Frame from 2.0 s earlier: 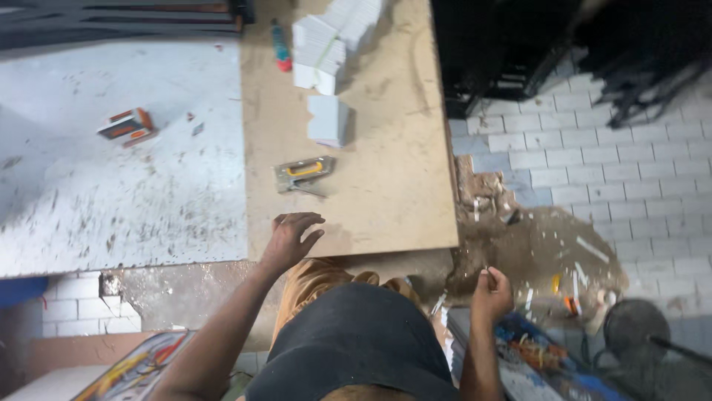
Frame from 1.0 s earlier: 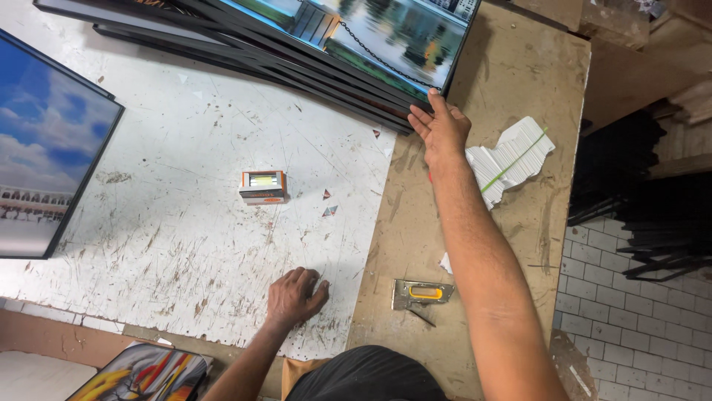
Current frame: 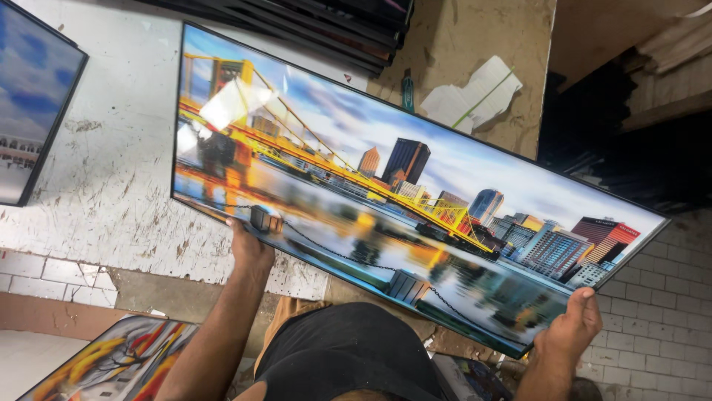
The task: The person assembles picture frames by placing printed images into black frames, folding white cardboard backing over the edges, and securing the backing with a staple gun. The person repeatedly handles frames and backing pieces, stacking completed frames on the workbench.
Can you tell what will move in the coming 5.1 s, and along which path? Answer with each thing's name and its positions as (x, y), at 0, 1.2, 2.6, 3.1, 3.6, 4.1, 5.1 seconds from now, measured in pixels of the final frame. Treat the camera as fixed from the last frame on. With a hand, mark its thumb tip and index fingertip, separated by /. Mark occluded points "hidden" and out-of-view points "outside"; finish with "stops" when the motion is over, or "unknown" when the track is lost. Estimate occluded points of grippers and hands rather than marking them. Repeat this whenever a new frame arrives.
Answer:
black-framed yellow bridge picture: (384, 195) (406, 353) outside (570, 382) (614, 397) (508, 355) (463, 361)
metal and yellow staple gun: (411, 249) (411, 249) (411, 249) (411, 249) (411, 249) (420, 257) (534, 385)
white notched cardboard corner piece: (449, 213) (449, 213) (489, 324) (479, 304) (476, 343) (502, 384) outside
left hand: (229, 220)/(248, 205) (446, 293)/(414, 263) outside/(653, 376) (612, 382)/(641, 380) outside/(639, 389) outside/(601, 391) outside
right hand: (590, 292)/(573, 284) (612, 399)/(535, 343) (581, 371)/(599, 364) (585, 369)/(605, 366) (585, 360)/(560, 362) (461, 306)/(460, 286) outside/(562, 377)

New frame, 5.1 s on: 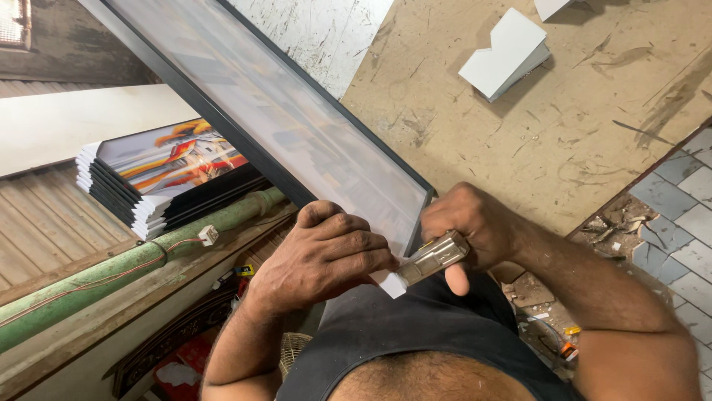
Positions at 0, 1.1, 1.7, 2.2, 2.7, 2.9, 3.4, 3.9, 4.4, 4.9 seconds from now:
black-framed yellow bridge picture: (267, 111) (210, 108) (189, 50) (268, 158) (132, 113) (143, 98) (132, 59) (139, 85) (165, 106) (167, 127)
metal and yellow staple gun: (434, 257) (440, 129) (440, 129) (440, 129) (440, 129) (440, 129) (440, 129) (440, 129) (440, 129) (430, 136)
white notched cardboard corner piece: (392, 283) (380, 290) (411, 272) (302, 248) (115, 208) outside (41, 100) (53, 104) hidden hidden
white notched cardboard corner piece: (503, 52) (492, 58) outside (399, 100) (237, 81) (189, 105) (176, 83) (178, 99) (164, 141) (155, 165)
left hand: (381, 282)/(393, 261) (372, 289)/(382, 266) (165, 37)/(137, 8) (246, 118)/(252, 114) (152, 95)/(144, 64) (172, 121)/(154, 63) (171, 88)/(115, 55) (156, 107)/(144, 73) (156, 146)/(155, 126) (144, 159)/(164, 158)
right hand: (435, 282)/(450, 249) (464, 103)/(481, 88) (711, 262)/(708, 248) (361, 141)/(368, 156) (169, 112)/(182, 110) (139, 106)/(130, 93) (157, 84)/(135, 65) (150, 93)/(153, 75) (249, 112)/(256, 141) (406, 152)/(410, 126)

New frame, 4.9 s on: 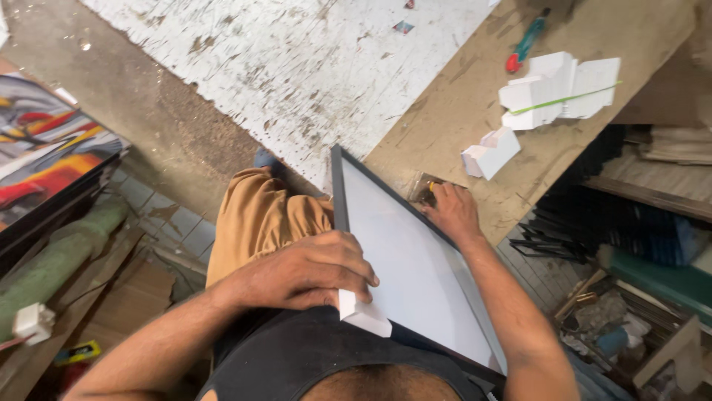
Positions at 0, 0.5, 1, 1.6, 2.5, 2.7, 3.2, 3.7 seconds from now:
black-framed yellow bridge picture: (417, 273) (414, 258) (414, 257) (467, 293) outside outside (541, 248) (506, 256)
metal and yellow staple gun: (428, 192) (428, 277) (407, 297) (444, 160) stops
white notched cardboard corner piece: (363, 313) (363, 316) (362, 320) (378, 301) hidden hidden hidden hidden
left hand: (343, 308)/(363, 298) (346, 313)/(368, 299) (348, 316)/(367, 298) (368, 295)/(381, 279) (521, 164)/(506, 137) outside (530, 249)/(546, 223) (494, 267)/(514, 254)
right hand: (426, 211)/(434, 191) (434, 294)/(422, 299) (410, 313)/(430, 328) (440, 205)/(454, 179) outside outside (416, 234)/(410, 221) (467, 236)/(464, 234)

